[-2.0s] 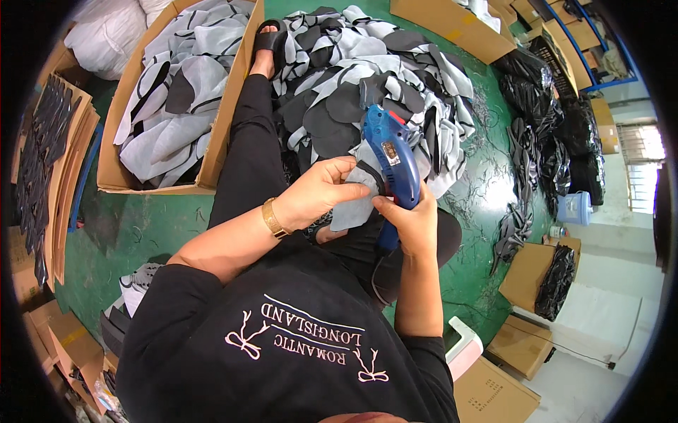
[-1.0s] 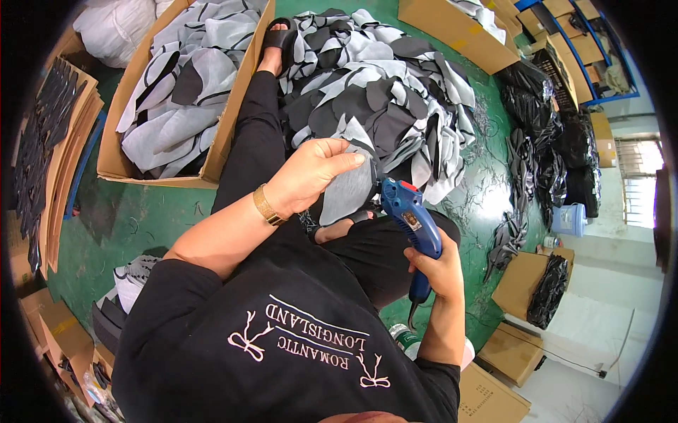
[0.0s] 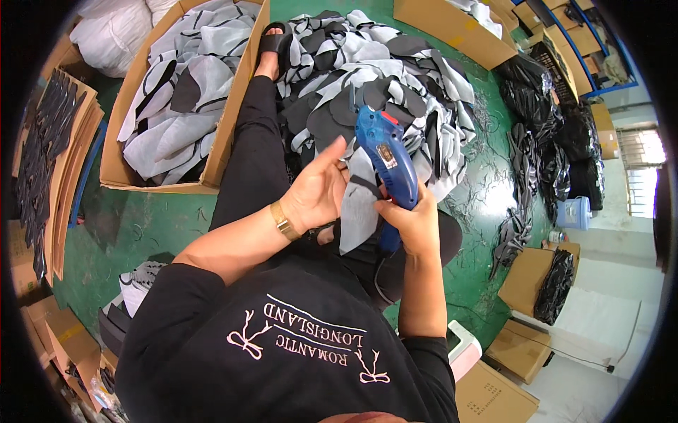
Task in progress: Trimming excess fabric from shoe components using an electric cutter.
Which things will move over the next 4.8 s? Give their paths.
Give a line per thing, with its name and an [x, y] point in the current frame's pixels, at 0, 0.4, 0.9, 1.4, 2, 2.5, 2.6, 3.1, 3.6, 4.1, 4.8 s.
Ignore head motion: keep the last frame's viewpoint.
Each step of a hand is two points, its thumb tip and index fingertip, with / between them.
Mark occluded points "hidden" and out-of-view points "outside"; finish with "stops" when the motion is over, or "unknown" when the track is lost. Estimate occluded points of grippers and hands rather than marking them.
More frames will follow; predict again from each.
blue electric cutter: [391, 167] [416, 186] [405, 217] [412, 215] [426, 199] [412, 223] [413, 224] [416, 220] [420, 201] [420, 214] [397, 170]
grey and black fabric shoe piece: [359, 199] [345, 157] [330, 145] [324, 144] [334, 150] [325, 143] [326, 144] [322, 147] [339, 148] [340, 144] [354, 160]
left hand: [350, 147]/[378, 150] [353, 138]/[359, 131] [357, 146]/[357, 134] [356, 152]/[359, 138] [360, 172]/[364, 156] [357, 159]/[360, 144] [357, 160]/[359, 145] [356, 172]/[357, 158] [353, 151]/[358, 137] [356, 148]/[361, 137] [371, 171]/[376, 159]
right hand: [379, 204]/[387, 182] [400, 215]/[405, 200] [393, 245]/[397, 229] [401, 245]/[405, 228] [412, 231]/[415, 214] [401, 252]/[407, 234] [401, 252]/[407, 234] [405, 249]/[411, 231] [406, 226]/[407, 214] [404, 238]/[409, 224] [381, 202]/[391, 183]

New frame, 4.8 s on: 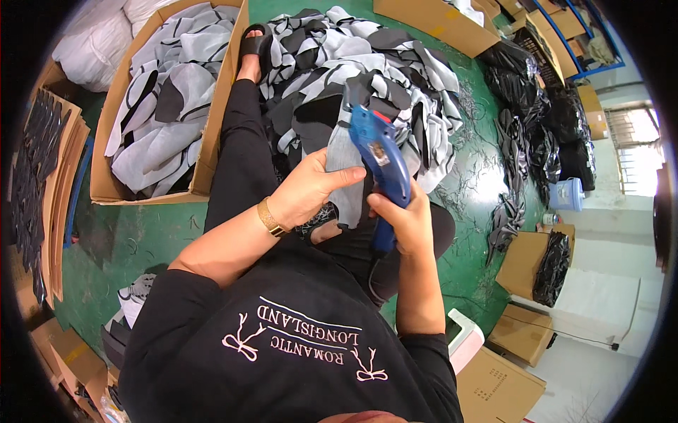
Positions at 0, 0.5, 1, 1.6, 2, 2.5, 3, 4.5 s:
blue electric cutter: [386, 165] [399, 235] [396, 238] [394, 232] [392, 230] [411, 189] [393, 172] [393, 215]
grey and black fabric shoe piece: [341, 159] [336, 151] [336, 150] [340, 151] [339, 149] [344, 155] [335, 167] [324, 175]
left hand: [359, 169]/[363, 156] [343, 152]/[347, 140] [344, 154]/[349, 137] [348, 160]/[354, 143] [348, 163]/[353, 140] [357, 173]/[359, 146] [338, 158]/[342, 153] [329, 179]/[336, 170]
right hand: [371, 198]/[380, 179] [396, 264]/[391, 254] [392, 272]/[387, 256] [387, 267]/[385, 252] [385, 264]/[383, 254] [396, 219]/[395, 207] [382, 202]/[386, 188] [386, 241]/[387, 224]

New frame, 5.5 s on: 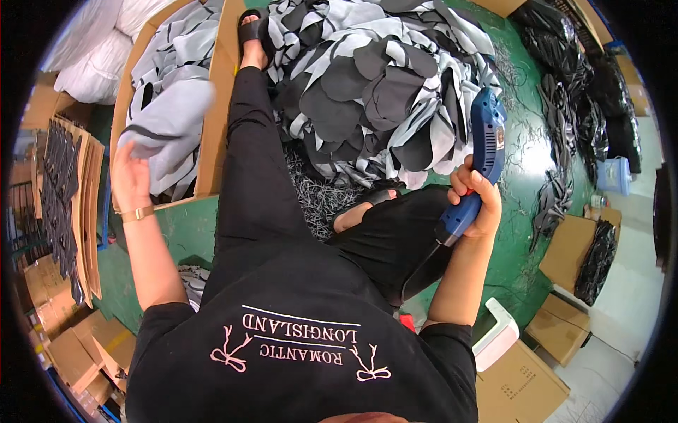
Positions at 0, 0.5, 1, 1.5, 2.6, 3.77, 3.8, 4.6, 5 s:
blue electric cutter: [485, 153] [496, 158] [518, 171] [515, 172] [423, 144] [363, 147] [362, 148] [386, 208] [388, 208]
grey and black fabric shoe piece: [169, 122] [180, 95] stops
grey and black fabric shoe piece: hidden hidden hidden hidden [344, 205] [316, 169] [317, 170] [292, 131] [299, 136]
bunch of grey and black fabric pieces: [424, 127] [424, 127] [423, 132] [400, 84] [349, 95] [320, 69] stops
left hand: [133, 141]/[136, 135] [337, 124]/[336, 120] [407, 151]/[393, 134] [364, 104]/[363, 95] [358, 174]/[356, 151] [327, 168]/[338, 151] [331, 173]/[341, 156] [316, 137]/[320, 127] [316, 147]/[318, 130]
right hand: [476, 174]/[466, 163] [490, 177]/[477, 164] [509, 189]/[497, 184] [506, 190]/[494, 185] [404, 181]/[413, 160] [346, 190]/[370, 163] [346, 190]/[369, 164] [374, 243]/[384, 223] [377, 243]/[385, 222]

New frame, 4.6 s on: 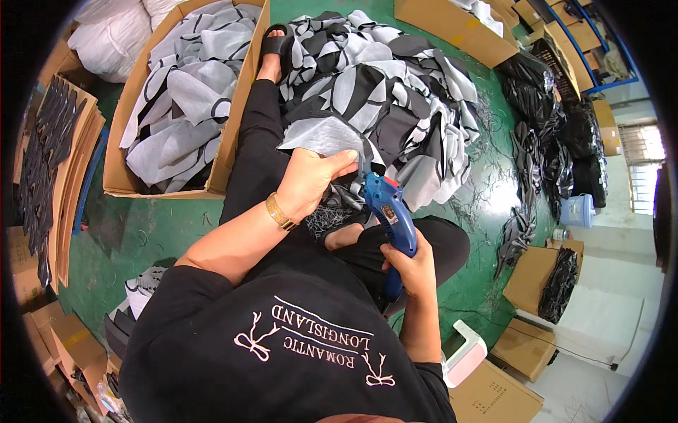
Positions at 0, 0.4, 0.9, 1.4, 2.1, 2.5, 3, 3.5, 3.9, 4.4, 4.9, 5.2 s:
blue electric cutter: [394, 220] [397, 219] [402, 225] [404, 213] [398, 167] [417, 218] [409, 223] [412, 213] [434, 210] [416, 223] stops
grey and black fabric shoe piece: [331, 143] [339, 148] [335, 157] [346, 178] [362, 184] [356, 160] [360, 180] [367, 179] [368, 175] [363, 174] [358, 173] [351, 180]
left hand: [352, 152]/[354, 145] [353, 160]/[356, 146] [350, 175]/[355, 159] [353, 196]/[363, 174] [373, 163]/[375, 153] [368, 143]/[372, 128] [376, 165]/[384, 140] [384, 173]/[393, 143] [371, 149]/[380, 146] [370, 156]/[374, 138] [363, 167]/[366, 150] [354, 176]/[357, 167]
right hand: [383, 249]/[390, 233] [387, 247]/[392, 231] [394, 255]/[396, 238] [395, 248]/[397, 230] [378, 201]/[394, 183] [406, 249]/[403, 237] [400, 257]/[397, 243] [404, 248]/[399, 236] [418, 239]/[418, 226] [405, 253]/[411, 237] [406, 254]/[410, 238] [409, 258]/[411, 239]

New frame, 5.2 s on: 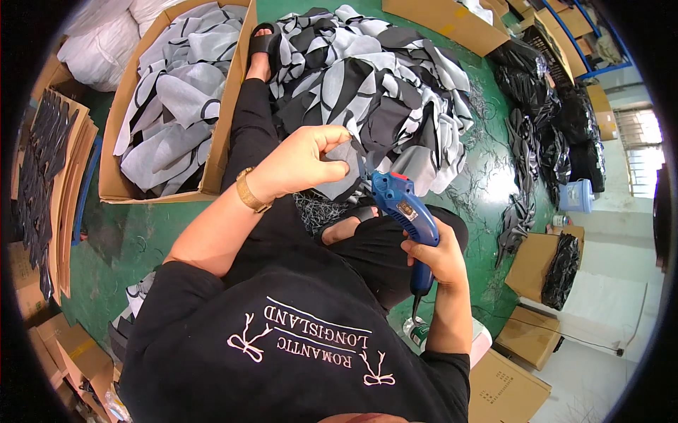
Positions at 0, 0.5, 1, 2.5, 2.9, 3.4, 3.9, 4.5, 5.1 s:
blue electric cutter: [411, 216] [414, 195] [392, 162] [411, 208] [414, 209] [409, 160] [409, 162] [403, 226] [407, 207]
grey and black fabric shoe piece: [341, 171] [344, 188] [360, 192] [333, 140] [335, 148] [352, 164] [354, 162] [355, 160] [355, 145]
left hand: [345, 168]/[347, 158] [344, 188]/[353, 176] [346, 148]/[370, 157] [354, 152]/[356, 134] [345, 164]/[356, 151] [352, 186]/[368, 168] [362, 157]/[371, 150] [362, 161]/[372, 148] [368, 180]/[381, 162]
right hand: [405, 248]/[407, 229] [400, 232]/[403, 214] [378, 200]/[387, 183] [403, 240]/[405, 225] [407, 242]/[409, 226] [394, 197]/[400, 183] [397, 202]/[396, 190] [397, 257]/[393, 245] [402, 239]/[393, 229]

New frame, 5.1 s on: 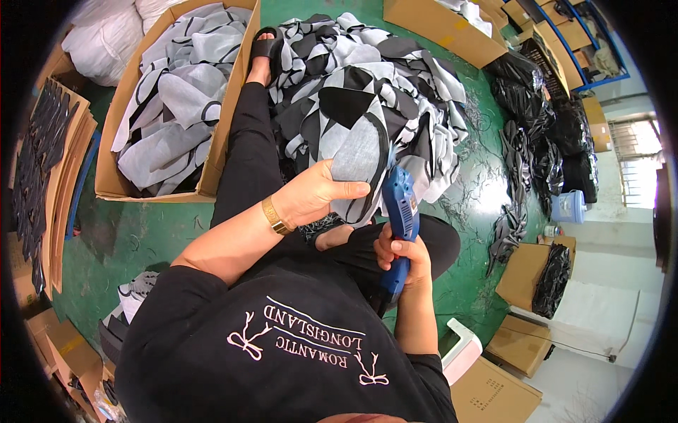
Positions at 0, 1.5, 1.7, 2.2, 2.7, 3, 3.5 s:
blue electric cutter: [402, 215] [398, 219] [399, 219] [398, 218] [415, 196] [436, 188] [435, 175]
grey and black fabric shoe piece: [354, 153] [339, 174] [339, 177] [332, 187] [339, 185] [277, 144] [187, 109]
left hand: [365, 188]/[378, 170] [345, 169]/[350, 162] [345, 175]/[349, 170] [333, 187]/[336, 182] [332, 182]/[344, 170] [228, 122]/[235, 110] [275, 109]/[273, 104]
right hand: [396, 246]/[388, 236] [392, 248]/[393, 232] [394, 247]/[394, 233] [396, 247]/[396, 233] [407, 221]/[400, 212] [427, 209]/[420, 200] [430, 193]/[421, 187]

